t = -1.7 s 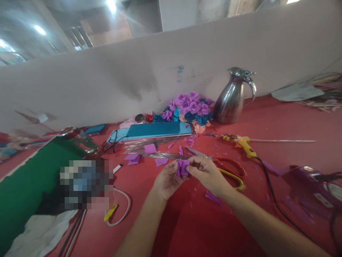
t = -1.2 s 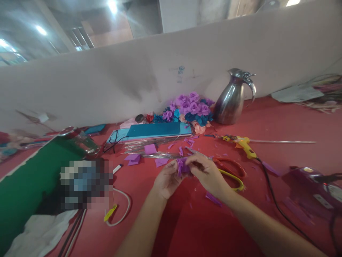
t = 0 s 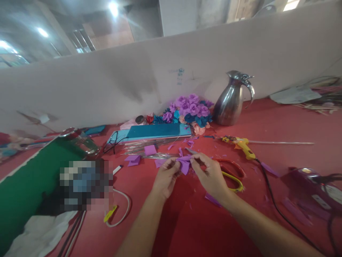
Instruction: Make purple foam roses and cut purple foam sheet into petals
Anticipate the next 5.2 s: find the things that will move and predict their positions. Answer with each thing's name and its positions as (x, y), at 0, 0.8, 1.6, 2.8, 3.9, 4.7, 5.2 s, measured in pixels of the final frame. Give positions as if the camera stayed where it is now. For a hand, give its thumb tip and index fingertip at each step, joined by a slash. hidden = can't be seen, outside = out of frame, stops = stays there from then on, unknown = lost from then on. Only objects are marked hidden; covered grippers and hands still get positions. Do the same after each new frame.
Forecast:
left hand: (181, 162)/(179, 162) (179, 161)/(178, 163) (179, 163)/(181, 163) (178, 161)/(179, 164) (181, 163)/(182, 168) stops
right hand: (192, 161)/(188, 163) (184, 167)/(182, 165) (185, 169)/(184, 169) (186, 166)/(185, 164) stops

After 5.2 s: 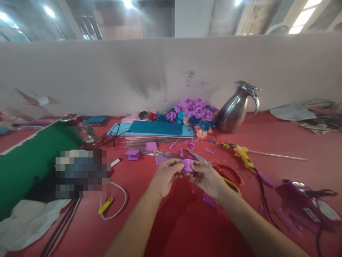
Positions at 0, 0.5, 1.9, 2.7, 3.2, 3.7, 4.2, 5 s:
folded purple foam stack: (188, 166) (188, 166) (108, 204) (132, 158) stops
folded purple foam stack: (133, 154) (133, 154) hidden (190, 167) (184, 168) (181, 164) (181, 168) (180, 165)
left hand: (186, 165)/(186, 167) (189, 168)/(187, 168) (104, 207)/(107, 203) (130, 161)/(131, 160) (186, 166)/(187, 164) (180, 163)/(180, 162) (177, 164)/(180, 159) (177, 166)/(178, 160)
right hand: (190, 166)/(187, 164) (188, 168)/(186, 168) (129, 160)/(127, 158) (186, 161)/(184, 160) (186, 164)/(186, 159) (184, 162)/(184, 161) (187, 163)/(184, 160) (182, 166)/(182, 158)

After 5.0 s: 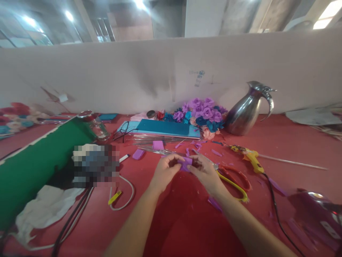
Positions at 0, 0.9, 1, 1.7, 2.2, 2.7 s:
folded purple foam stack: (185, 164) (186, 164) (186, 163) (181, 165) (182, 165) (177, 161)
right hand: (188, 165)/(188, 158) (190, 167)/(186, 162) (190, 167)/(187, 164) (186, 166)/(187, 169) (186, 166)/(187, 168) (199, 168)/(197, 170)

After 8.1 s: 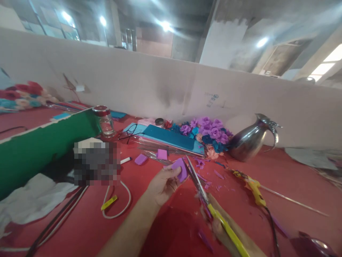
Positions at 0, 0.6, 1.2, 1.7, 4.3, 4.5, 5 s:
folded purple foam stack: (180, 170) (181, 171) (185, 173) (186, 177) (180, 171) (181, 173) (192, 183)
scissors with yellow and red handles: (209, 206) (218, 207) (217, 206) (214, 207) (233, 208) (226, 205) (239, 207)
left hand: (182, 168)/(181, 165) (185, 175)/(184, 171) (189, 180)/(187, 175) (192, 181)/(191, 176) (182, 174)/(180, 170) (183, 176)/(180, 174) (194, 189)/(192, 187)
right hand: (208, 221)/(204, 196) (216, 225)/(209, 194) (211, 217)/(212, 192) (215, 217)/(206, 196) (229, 209)/(227, 202) (229, 211)/(224, 198) (195, 186)/(193, 185)

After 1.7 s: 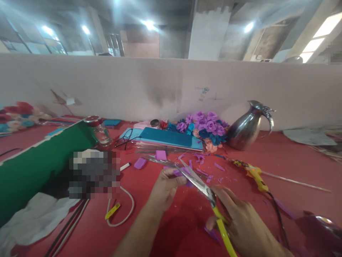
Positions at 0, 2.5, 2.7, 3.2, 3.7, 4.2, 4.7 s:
folded purple foam stack: (183, 176) (177, 171) (178, 173) (190, 181) (192, 189) stops
scissors with yellow and red handles: (214, 202) (236, 199) (229, 197) (240, 198) stops
left hand: (189, 179)/(188, 174) (179, 173)/(177, 170) (180, 175)/(178, 174) (193, 187)/(191, 185) (190, 188)/(189, 193) (194, 192)/(190, 191) (193, 193)/(191, 191)
right hand: (217, 211)/(206, 191) (232, 201)/(230, 194) (233, 202)/(227, 190) (192, 183)/(192, 182) (197, 188)/(195, 190) (198, 190)/(197, 190) (196, 190)/(196, 191)

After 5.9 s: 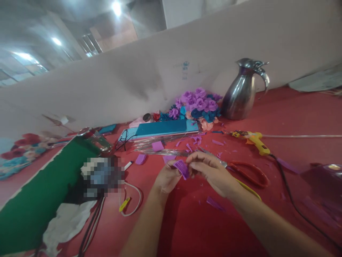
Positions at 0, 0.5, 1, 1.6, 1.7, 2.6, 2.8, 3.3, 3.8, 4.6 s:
folded purple foam stack: (182, 168) (173, 161) (171, 158) (173, 159) (173, 159) (175, 163) stops
scissors with yellow and red handles: (231, 170) (229, 170) (221, 174) (207, 180) (206, 180) (206, 182) (207, 183) (208, 183) (214, 181) (221, 182)
left hand: (182, 172)/(183, 171) (173, 163)/(169, 163) (169, 158)/(166, 159) (176, 160)/(174, 158) (176, 161)/(174, 159) (175, 161)/(172, 161) (176, 162)/(173, 162) (178, 161)/(176, 158) (179, 161)/(176, 161) (174, 166)/(173, 162)
right hand: (191, 163)/(188, 164) (244, 182)/(231, 168) unknown

